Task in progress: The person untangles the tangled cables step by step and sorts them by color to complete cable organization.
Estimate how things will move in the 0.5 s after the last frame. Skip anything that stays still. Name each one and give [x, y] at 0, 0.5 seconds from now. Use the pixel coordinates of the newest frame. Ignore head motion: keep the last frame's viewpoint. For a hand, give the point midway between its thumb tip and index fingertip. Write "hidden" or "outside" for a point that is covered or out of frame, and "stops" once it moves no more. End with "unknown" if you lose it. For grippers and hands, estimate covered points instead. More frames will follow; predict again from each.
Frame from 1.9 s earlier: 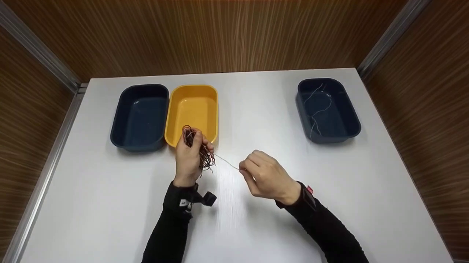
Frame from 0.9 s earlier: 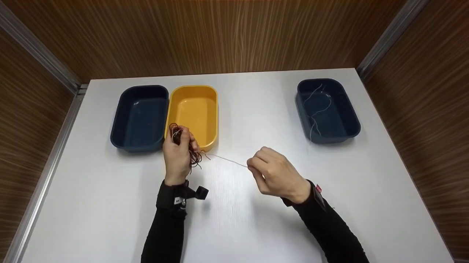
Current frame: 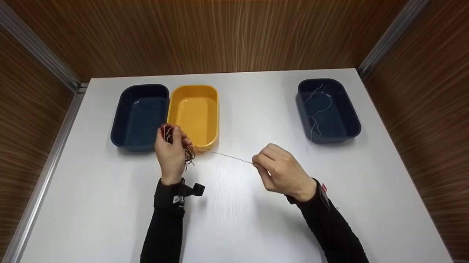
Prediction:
right hand: [260, 161] [269, 155]

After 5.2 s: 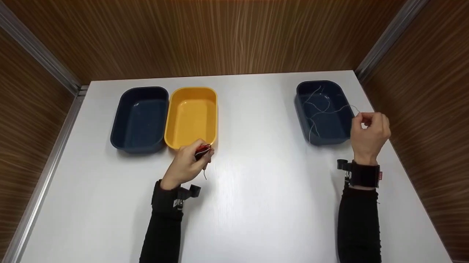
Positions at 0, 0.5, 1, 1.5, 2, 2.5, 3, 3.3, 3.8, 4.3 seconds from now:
tangled bundle of red and black wires: [202, 152] [203, 153] [204, 153] [204, 152] [204, 151] [206, 151] [211, 152] [218, 153] [227, 155] [229, 156]
thin white wire: [333, 112] [326, 108] stops
left hand: [217, 152] [218, 153] [218, 153] [218, 153] [218, 152] [221, 151] [228, 148] [234, 152] [239, 156] [239, 158]
right hand: [366, 114] [340, 120] [330, 127] [327, 129] [326, 130] [328, 127] [308, 121] [275, 136] [237, 155] [236, 154]

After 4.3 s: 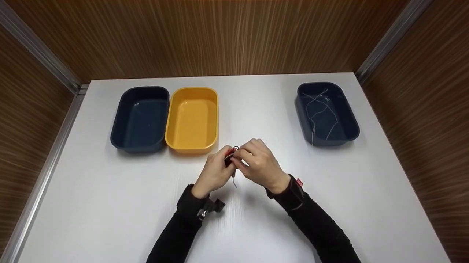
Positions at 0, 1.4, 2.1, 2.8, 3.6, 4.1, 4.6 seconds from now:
tangled bundle of red and black wires: [230, 157] [216, 155] [203, 150] [178, 147] [171, 145] [167, 144] [160, 144]
thin white wire: [231, 155] [230, 158] [222, 162] [210, 165] [212, 160] [217, 157] [218, 155]
left hand: [240, 158] [231, 150] [216, 137] [180, 127] [172, 128] [173, 126] [163, 125]
right hand: [238, 155] [245, 159] [240, 164] [240, 176] [253, 169] [262, 165] [271, 157]

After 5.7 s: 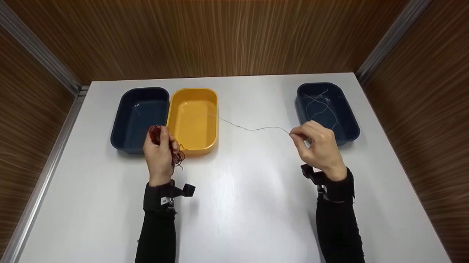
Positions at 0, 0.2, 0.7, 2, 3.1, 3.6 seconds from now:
tangled bundle of red and black wires: [166, 145] [168, 145] [172, 145] [181, 147] [195, 150] [202, 153]
thin white wire: [239, 127] [251, 113] [300, 94] [313, 108] stops
left hand: [170, 127] [173, 127] [179, 127] [190, 130] [207, 135] [214, 138]
right hand: [296, 134] [303, 128] [340, 119] [334, 134] [326, 126] [298, 121]

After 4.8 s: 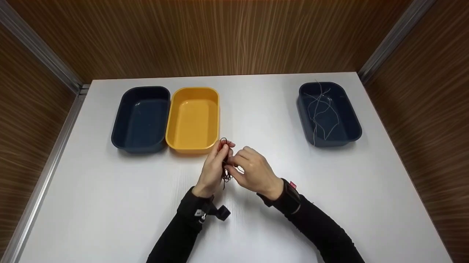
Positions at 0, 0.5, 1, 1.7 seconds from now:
tangled bundle of red and black wires: [225, 161] [225, 161] [219, 158] [201, 154]
left hand: [234, 144] [234, 143] [224, 139] [200, 135]

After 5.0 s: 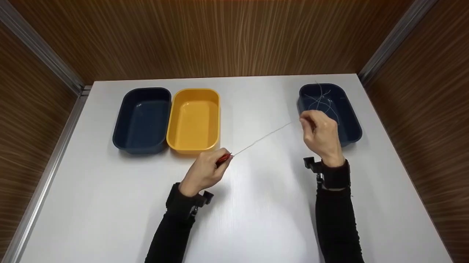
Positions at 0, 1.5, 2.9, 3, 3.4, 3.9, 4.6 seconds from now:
tangled bundle of red and black wires: [223, 159] [212, 153] [213, 153] [213, 153] [211, 152] [207, 147] [225, 144]
thin white wire: [264, 137] [325, 103] [318, 111] stops
left hand: [232, 158] [223, 153] [225, 153] [224, 153] [224, 150] [221, 142] [231, 127]
right hand: [307, 116] [362, 111] [333, 134] [333, 134] [332, 131] [320, 119] [265, 128]

